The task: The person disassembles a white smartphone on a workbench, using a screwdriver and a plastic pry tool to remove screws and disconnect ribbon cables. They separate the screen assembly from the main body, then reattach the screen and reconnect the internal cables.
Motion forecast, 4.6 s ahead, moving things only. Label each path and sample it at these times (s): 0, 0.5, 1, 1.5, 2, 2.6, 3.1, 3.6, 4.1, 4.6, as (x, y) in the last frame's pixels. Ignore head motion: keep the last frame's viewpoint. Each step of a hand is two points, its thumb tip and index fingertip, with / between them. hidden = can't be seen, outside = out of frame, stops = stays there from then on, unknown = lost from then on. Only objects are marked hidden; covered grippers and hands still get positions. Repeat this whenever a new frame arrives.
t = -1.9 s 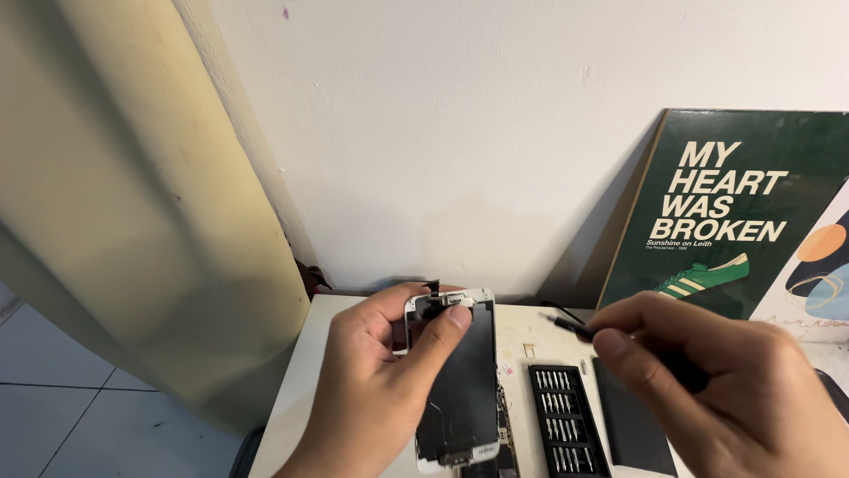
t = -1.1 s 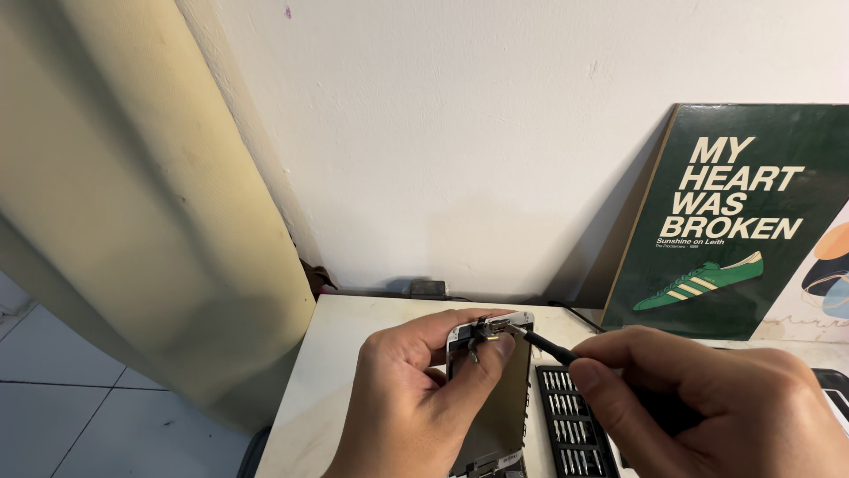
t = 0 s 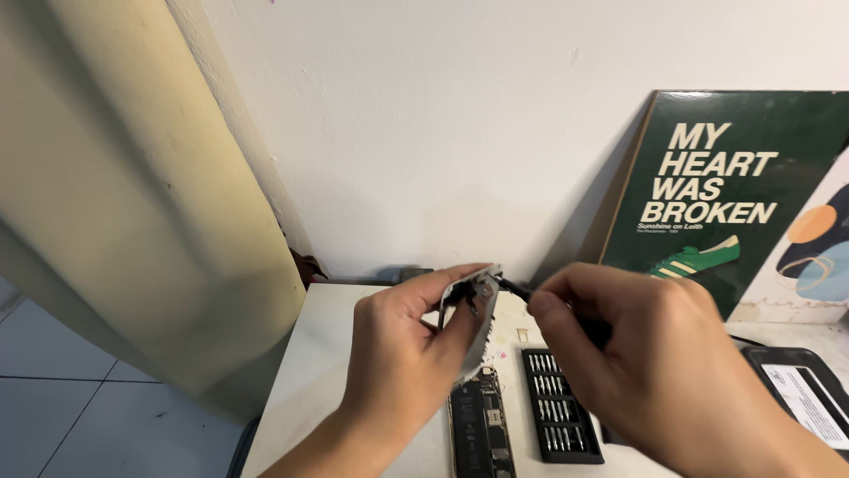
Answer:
white phone screen assembly: (475, 328) (469, 346) (469, 314) (472, 310) (463, 307) (466, 308) (468, 310) (481, 303) (464, 296) (443, 285)
black precision screwdriver: (544, 303) (555, 302) (556, 306) (552, 301) (551, 309) (558, 317) (562, 333) (560, 333) (530, 299) (529, 323)
left hand: (481, 297)/(486, 270) (476, 285)/(480, 270) (483, 306)/(482, 265) (485, 302)/(481, 260) (478, 309)/(470, 255) (479, 315)/(477, 255) (486, 313)/(481, 255) (483, 307)/(486, 246) (484, 293)/(486, 249) (460, 286)/(457, 245)
right hand: (543, 306)/(558, 323) (519, 305)/(532, 297) (532, 300)/(566, 315) (535, 309)/(570, 318) (525, 299)/(540, 313) (530, 314)/(535, 314) (520, 324)/(523, 313) (535, 345)/(527, 319) (503, 305)/(504, 302) (529, 326)/(516, 331)

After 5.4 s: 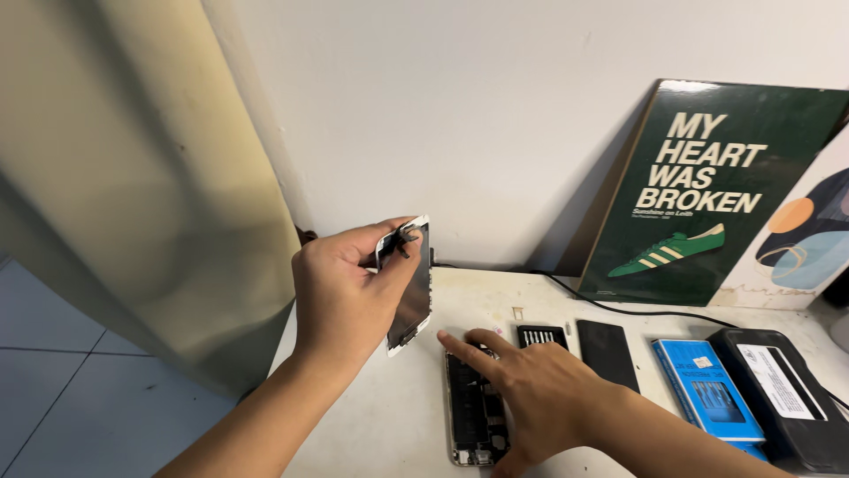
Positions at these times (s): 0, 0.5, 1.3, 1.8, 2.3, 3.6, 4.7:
white phone screen assembly: (410, 288) (404, 282) (389, 283) (388, 289) (400, 298) (397, 291) (408, 288)
black precision screwdriver: hidden hidden hidden (432, 377) (614, 431) (508, 337) hidden
open phone body with battery: (476, 405) (473, 396) (374, 399) stops
black screwdriver bit tray: (544, 340) (544, 340) (544, 340) (544, 340) (544, 340) (544, 340) (584, 303)
left hand: (416, 236)/(413, 222) (409, 228)/(409, 215) (391, 226)/(390, 209) (385, 231)/(386, 214) (402, 239)/(405, 223) (393, 233)/(397, 230) (413, 231)/(414, 225)
right hand: outside/(447, 328) (496, 467)/(456, 307) (375, 460)/(397, 353) (410, 450)/(413, 331) (591, 459)/(589, 451) (499, 352)/(497, 337) (589, 370)/(562, 227)

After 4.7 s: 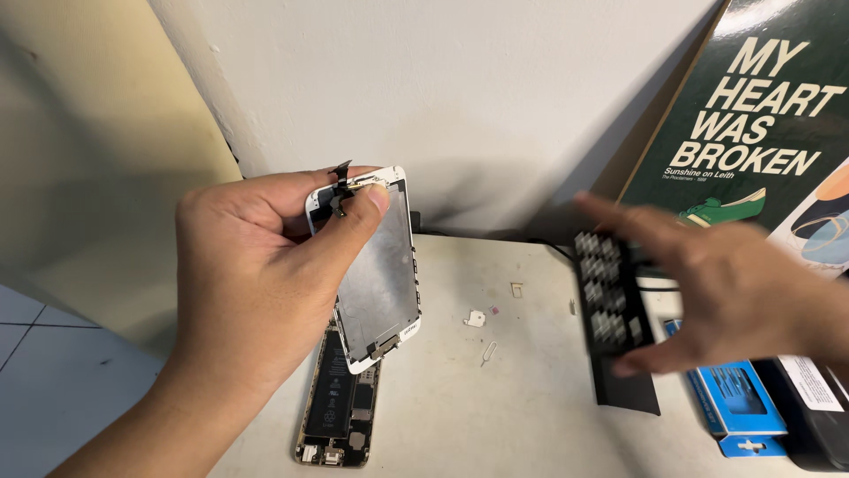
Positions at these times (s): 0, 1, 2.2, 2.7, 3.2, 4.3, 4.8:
white phone screen assembly: (375, 272) (380, 282) (380, 288) (382, 289) (394, 301) (340, 261) (338, 257)
black precision screwdriver: hidden hidden (513, 334) (512, 342) (558, 303) hidden hidden
open phone body with battery: (340, 398) (340, 398) (340, 398) (340, 398) (340, 398) (338, 415) (445, 288)
black screwdriver bit tray: (609, 292) (571, 370) (578, 395) stops
left hand: (381, 190)/(384, 182) (386, 202)/(388, 199) (388, 207)/(396, 209) (393, 208)/(399, 202) (410, 228)/(419, 217) (339, 174)/(349, 178) (332, 164)/(348, 169)
right hand: (610, 373)/(581, 195) (570, 460)/(527, 311) (510, 442)/(488, 339) (515, 429)/(484, 336) (539, 336)/(518, 299) outside/(360, 328) (447, 356)/(459, 209)

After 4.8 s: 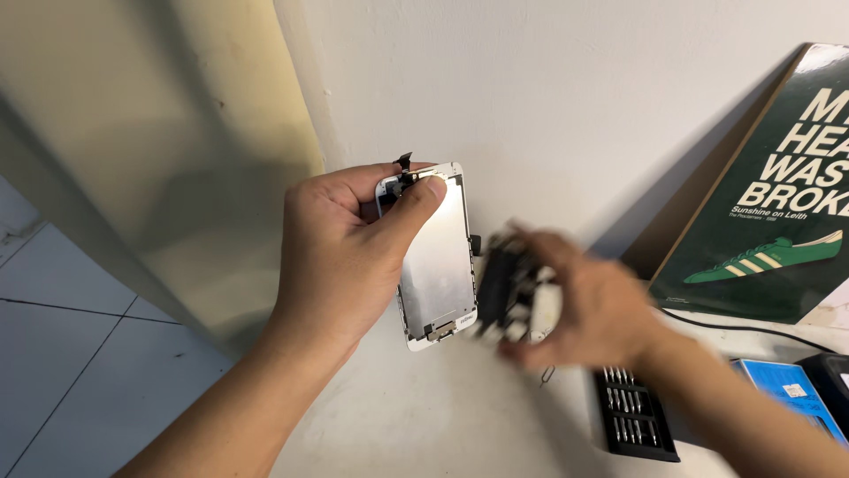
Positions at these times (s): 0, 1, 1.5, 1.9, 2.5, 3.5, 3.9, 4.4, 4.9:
white phone screen assembly: (432, 259) (468, 314) (493, 257) (502, 250) (506, 257) (507, 265) (511, 268) (516, 270) (518, 271)
black precision screwdriver: hidden hidden (556, 330) (552, 320) (556, 317) (562, 318) stops
open phone body with battery: (515, 292) (441, 412) stops
left hand: (437, 183)/(444, 188) (487, 251)/(493, 254) (507, 279)/(521, 216) (504, 274)/(530, 199) (507, 279)/(539, 205) (512, 279)/(545, 210) (518, 282)/(550, 216) stops
right hand: (504, 357)/(516, 226) (548, 310)/(539, 278) (546, 314)/(534, 324) (558, 318)/(541, 319) (558, 310)/(533, 315) (566, 308)/(541, 316) stops

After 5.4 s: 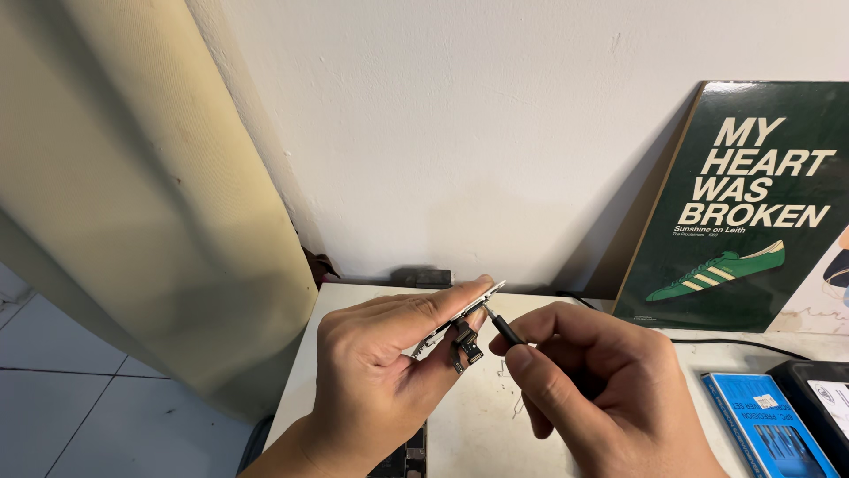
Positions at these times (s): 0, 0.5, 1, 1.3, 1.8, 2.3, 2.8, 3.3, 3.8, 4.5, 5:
white phone screen assembly: (458, 320) (462, 326) (465, 307) (508, 317) (501, 280) (508, 284) (505, 282) (500, 283) (489, 281) (506, 279) (515, 277)
black precision screwdriver: (524, 353) (522, 346) (532, 310) (611, 296) (602, 278) (608, 293) (604, 287) (603, 288) (540, 284) (535, 296) (531, 294)
left hand: (467, 334)/(483, 271) (473, 335)/(489, 278) (482, 312)/(478, 260) (519, 306)/(512, 251) (522, 280)/(508, 225) (523, 287)/(511, 225) (524, 285)/(509, 220) (520, 285)/(504, 221) (503, 290)/(493, 224) (497, 298)/(505, 218) (504, 288)/(512, 216)
right hand: (517, 353)/(511, 354) (513, 351)/(522, 348) (514, 314)/(530, 325) (560, 301)/(585, 283) (575, 292)/(588, 262) (571, 293)/(601, 283) (582, 294)/(594, 278) (575, 288)/(594, 285) (539, 301)/(539, 299) (547, 304)/(547, 298) (550, 298)/(551, 296)

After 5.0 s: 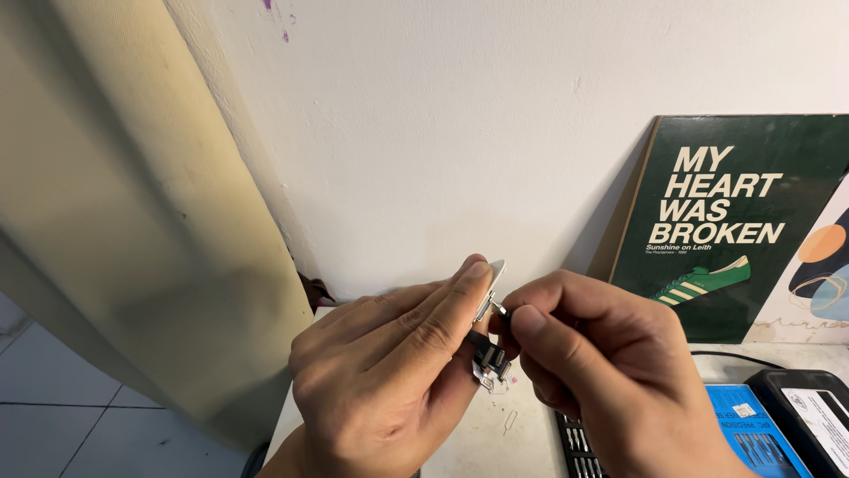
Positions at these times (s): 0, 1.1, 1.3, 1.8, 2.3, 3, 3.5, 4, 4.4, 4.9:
white phone screen assembly: (483, 305) (477, 316) (464, 326) (458, 334) (472, 342) (482, 349) (465, 342) (466, 346) (464, 363) (476, 330)
black precision screwdriver: (507, 316) (507, 326) (500, 323) (490, 331) hidden hidden hidden hidden (540, 356) (513, 359)
left hand: (477, 314)/(477, 256) (471, 330)/(470, 272) (482, 329)/(473, 272) (473, 339)/(470, 293) (463, 362)/(469, 314) (475, 363)/(479, 330) (459, 357)/(463, 327) (456, 359)/(462, 331) (472, 338)/(481, 305) (486, 338)/(491, 284)
right hand: (523, 320)/(525, 317) (506, 347)/(503, 312) (501, 337)/(496, 312) (495, 336)/(481, 322) (486, 340)/(478, 349) (493, 343)/(493, 376) outside outside (552, 370)/(533, 362) (533, 363)/(528, 376)

